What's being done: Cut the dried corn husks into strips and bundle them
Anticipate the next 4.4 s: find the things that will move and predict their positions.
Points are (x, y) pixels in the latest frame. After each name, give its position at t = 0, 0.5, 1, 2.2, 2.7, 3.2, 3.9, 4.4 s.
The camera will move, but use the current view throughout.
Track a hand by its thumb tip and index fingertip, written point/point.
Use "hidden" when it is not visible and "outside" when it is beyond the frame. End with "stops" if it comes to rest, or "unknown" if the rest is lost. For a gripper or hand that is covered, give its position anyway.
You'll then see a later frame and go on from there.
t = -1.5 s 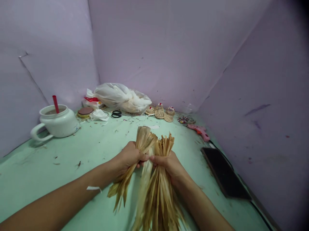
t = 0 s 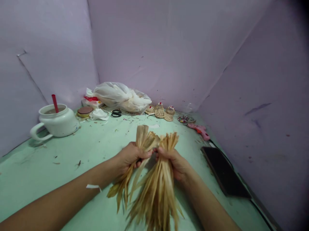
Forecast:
small bunch of wide dried corn husks: (135, 160) (136, 162) (139, 165) (137, 163) (131, 153) (119, 142) (136, 163) (138, 162)
large bundle of corn husk strips: (162, 180) (164, 181) (163, 181) (160, 183) (170, 177) (167, 178) (161, 181) (165, 177)
left hand: (153, 159)/(150, 157) (152, 149)/(151, 155) (153, 152)/(153, 159) (150, 159)/(147, 160) (143, 144)/(143, 145) (132, 135)/(130, 136) (155, 159)/(150, 158) (154, 154)/(153, 149)
right hand: (161, 149)/(158, 147) (159, 152)/(158, 150) (157, 150)/(160, 151) (150, 161)/(148, 156) (165, 149)/(165, 148) unknown

